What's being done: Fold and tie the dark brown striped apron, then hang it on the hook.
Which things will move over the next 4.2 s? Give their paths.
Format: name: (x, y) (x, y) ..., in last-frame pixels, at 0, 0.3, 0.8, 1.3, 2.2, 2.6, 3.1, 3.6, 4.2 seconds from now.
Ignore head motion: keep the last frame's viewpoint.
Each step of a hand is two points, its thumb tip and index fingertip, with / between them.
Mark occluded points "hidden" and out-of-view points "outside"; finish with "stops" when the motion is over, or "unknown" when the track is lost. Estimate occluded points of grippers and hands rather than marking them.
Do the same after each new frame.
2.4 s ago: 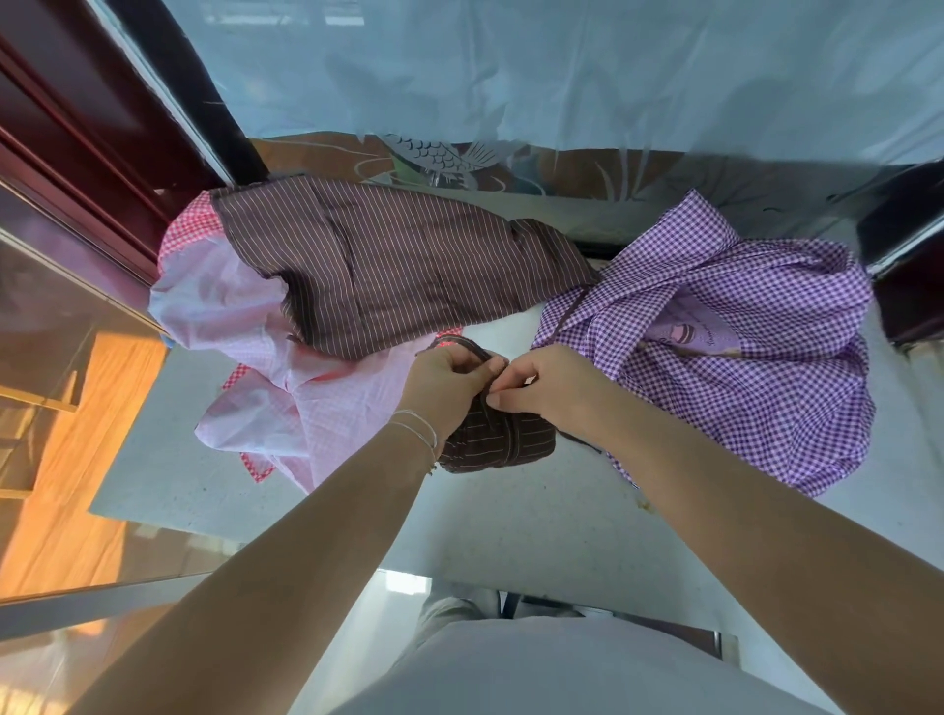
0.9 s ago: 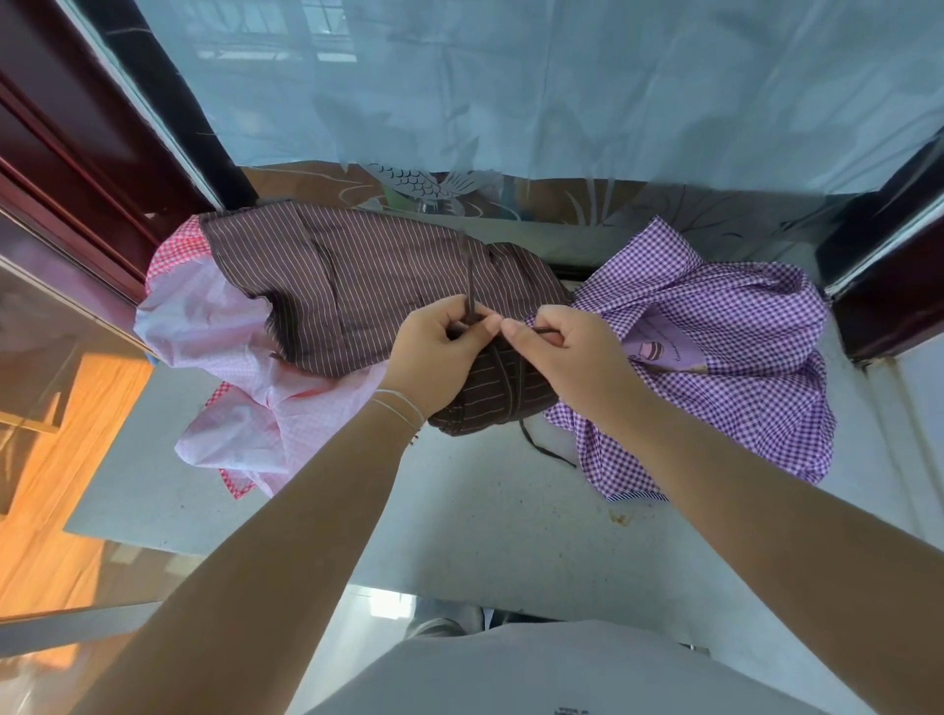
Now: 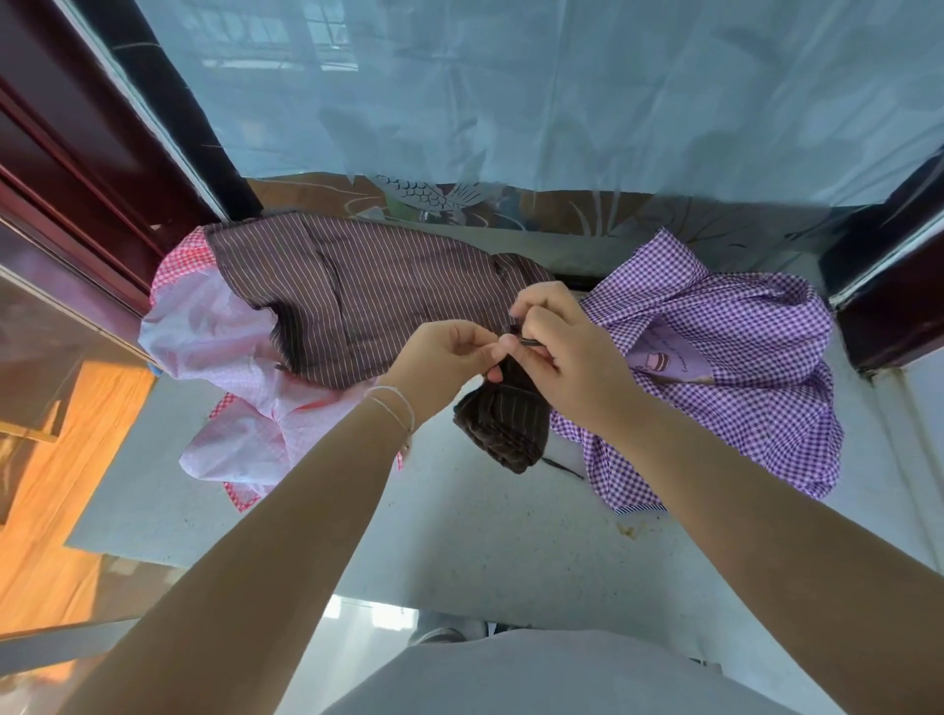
dark brown striped apron: (504, 416) (512, 419) (525, 402) (560, 403) (665, 348) (644, 220) (608, 334) (752, 318) outside
left hand: (505, 342)/(506, 355) (513, 361)/(518, 377) (514, 356)/(523, 341) (548, 336)/(574, 317) (686, 245)/(669, 261) (634, 185)/(631, 203) (660, 234)/(663, 250) (747, 227)/(750, 245) outside
right hand: (507, 331)/(529, 343) (483, 326)/(512, 330) (538, 368)/(558, 374) (572, 347)/(565, 337) (713, 273)/(721, 275) (825, 278)/(807, 276) (654, 271)/(637, 246) (826, 283)/(818, 305) outside

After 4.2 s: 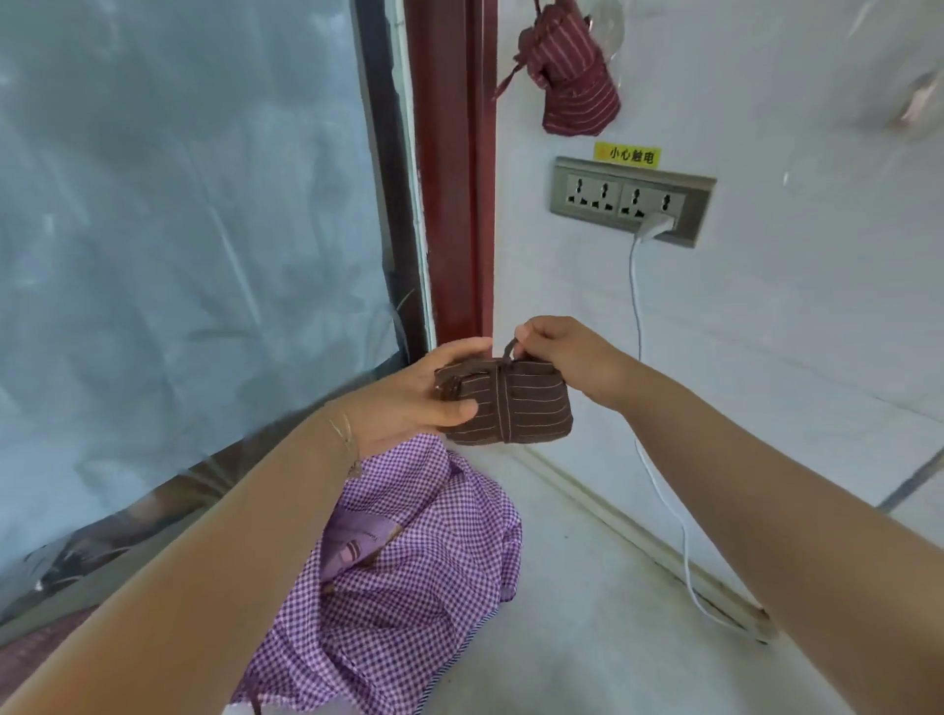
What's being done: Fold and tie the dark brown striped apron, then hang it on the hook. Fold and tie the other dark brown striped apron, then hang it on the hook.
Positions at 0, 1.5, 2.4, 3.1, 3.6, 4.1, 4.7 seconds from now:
dark brown striped apron: (504, 401) (859, 138) (891, 119) (940, 125) hidden hidden hidden
dark brown striped apron: (32, 652) (32, 652) (32, 652) (32, 652) (32, 652) outside outside
left hand: (482, 408)/(493, 358) (854, 158)/(852, 91) outside (635, 312)/(648, 308) (320, 627)/(312, 618) outside (152, 643)/(142, 620)
right hand: (510, 331)/(512, 361) (872, 118)/(893, 135) outside (667, 292)/(660, 288) (397, 595)/(406, 598) (286, 671)/(292, 679) (189, 625)/(187, 590)

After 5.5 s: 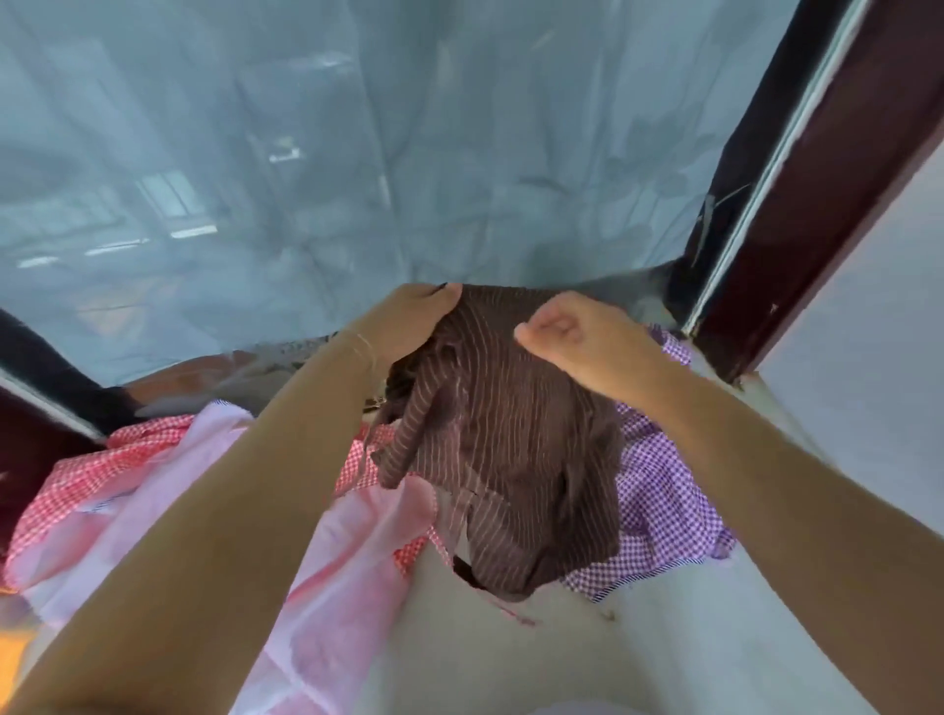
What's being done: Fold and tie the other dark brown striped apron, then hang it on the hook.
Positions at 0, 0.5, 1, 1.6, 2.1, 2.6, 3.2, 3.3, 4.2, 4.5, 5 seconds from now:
dark brown striped apron: (509, 435) (591, 382) (484, 398) (460, 461) (424, 423) (489, 471) (542, 519) (545, 497) (466, 382) (450, 376) (470, 390)
left hand: (466, 280)/(474, 314) (443, 337)/(439, 334) (352, 262)/(376, 251) (347, 328)/(363, 355) (215, 258)/(227, 257) (422, 484)/(438, 497) (509, 487)/(519, 481) (519, 463)/(534, 456) (390, 410)/(380, 397) (384, 478)/(355, 521) (412, 440)/(413, 423)
right hand: (512, 333)/(532, 323) (607, 283)/(603, 300) (635, 245)/(618, 250) (640, 287)/(625, 286) (656, 283)/(639, 284) (719, 377)/(681, 355) (647, 519)/(651, 505) (559, 502)/(574, 489) (566, 418)/(564, 420) (551, 417)/(553, 428) (587, 415)/(587, 409)

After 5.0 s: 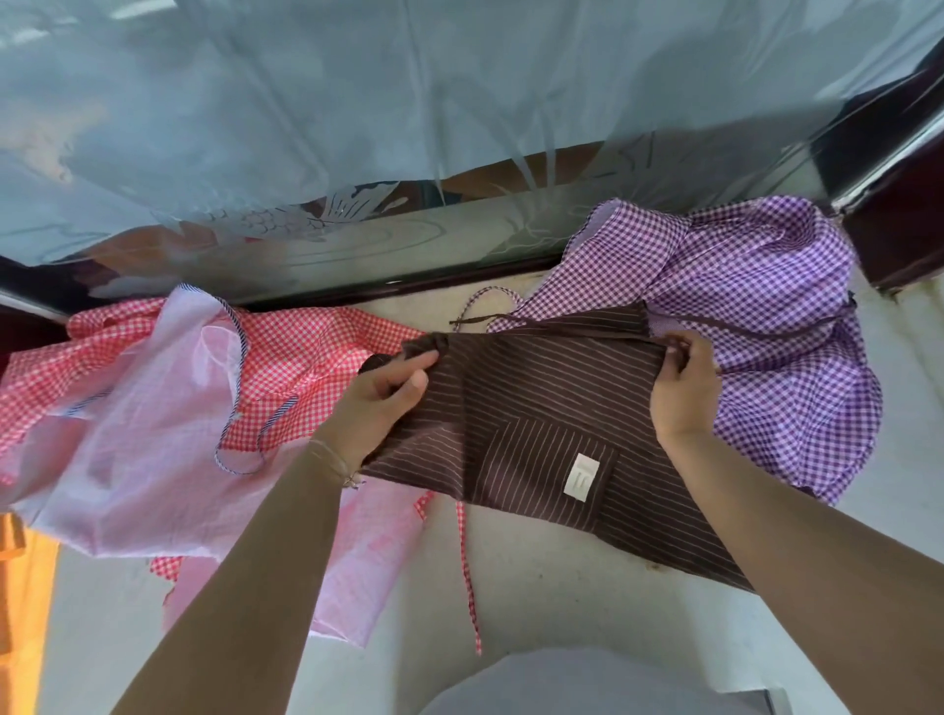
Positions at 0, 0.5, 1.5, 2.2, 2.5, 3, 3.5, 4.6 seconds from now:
dark brown striped apron: (538, 420) (525, 411) (569, 559) (578, 567) (566, 550) (576, 553) (566, 550) (550, 525)
left hand: (432, 386)/(433, 355) (380, 405)/(353, 401) (393, 501)/(402, 524) (446, 530)/(462, 499) (394, 467)/(396, 467) (423, 481)/(445, 497) (392, 469)/(400, 468) (376, 443)/(367, 424)
right hand: (678, 347)/(676, 336) (615, 341)/(618, 356) (646, 458)/(658, 447) (685, 446)/(676, 439) (666, 433)/(672, 445) (659, 443)/(657, 444) (650, 424)/(644, 429) (637, 361)/(628, 375)

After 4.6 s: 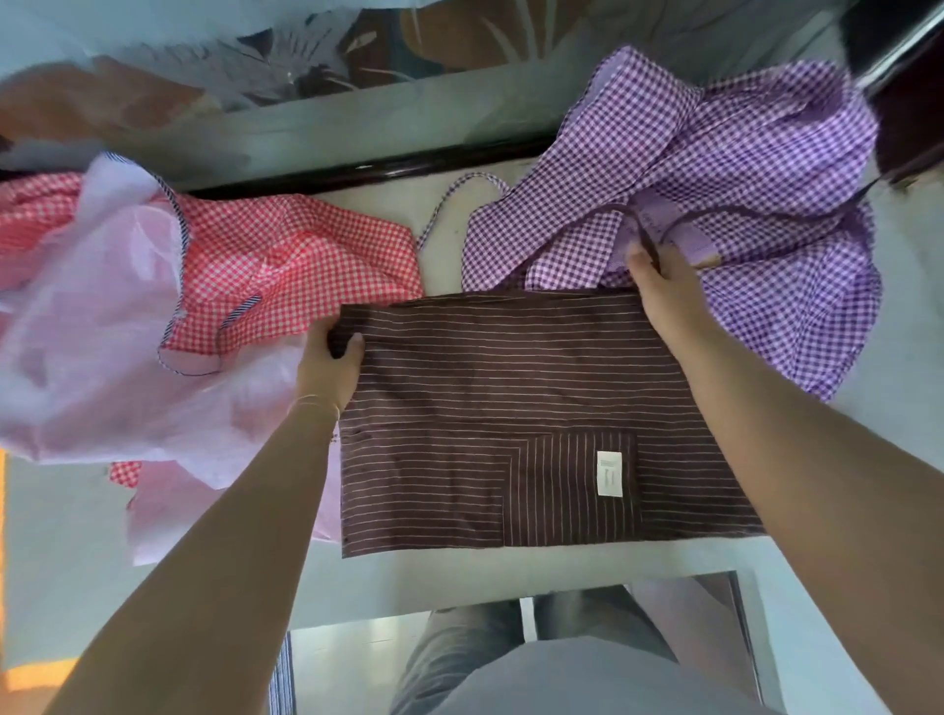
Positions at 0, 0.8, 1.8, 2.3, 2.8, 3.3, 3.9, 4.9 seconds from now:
dark brown striped apron: (538, 420) (517, 412) (474, 450) (456, 441) (489, 460) (527, 477) (553, 479) (548, 469)
left hand: (351, 340)/(341, 322) (317, 292)/(308, 291) (294, 446)/(250, 419) (548, 518)/(532, 416) (632, 531)/(627, 429) stops
right hand: (641, 241)/(628, 263) (627, 274)/(628, 292) (538, 479)/(540, 427) (705, 501)/(702, 467) (806, 532)/(808, 521) (848, 463)/(861, 480) outside outside

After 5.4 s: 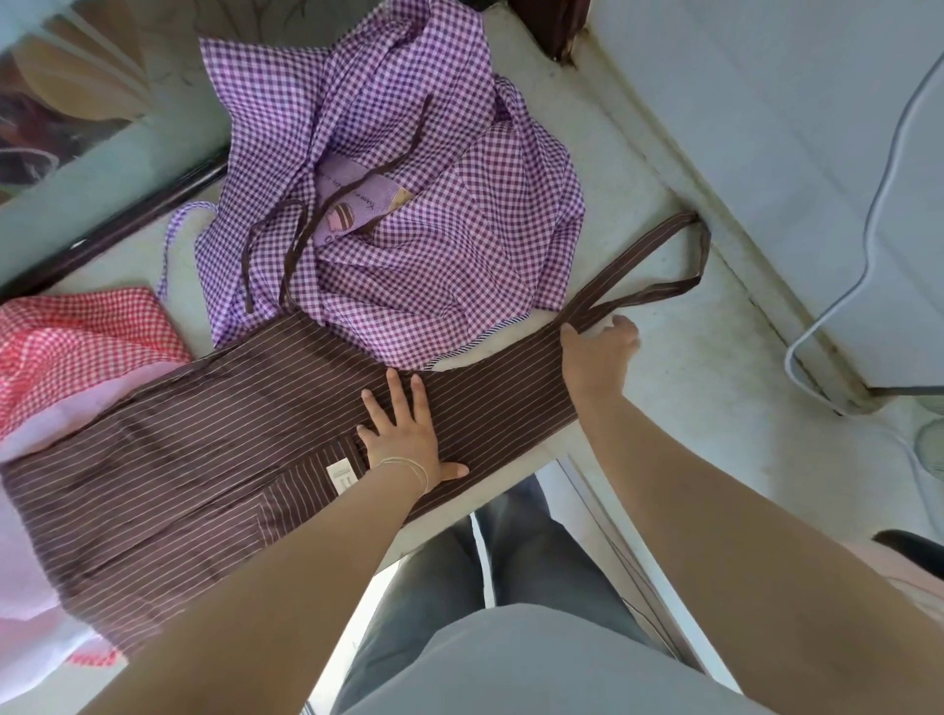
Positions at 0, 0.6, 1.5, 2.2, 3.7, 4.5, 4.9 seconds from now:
dark brown striped apron: (280, 450) (282, 454) (275, 462) (278, 460) (219, 478) (217, 482) (223, 470)
left hand: (465, 465)/(412, 377) (466, 463)/(410, 375) (442, 461)/(457, 411) (433, 470)/(427, 418) (272, 485)/(274, 476) (306, 520)/(299, 490) (340, 548)/(324, 492)
right hand: (565, 325)/(614, 318) (621, 246)/(611, 253) (487, 390)/(479, 351) (521, 432)/(501, 373) (328, 505)/(321, 472) (376, 557)/(347, 490) (397, 512)/(355, 479)

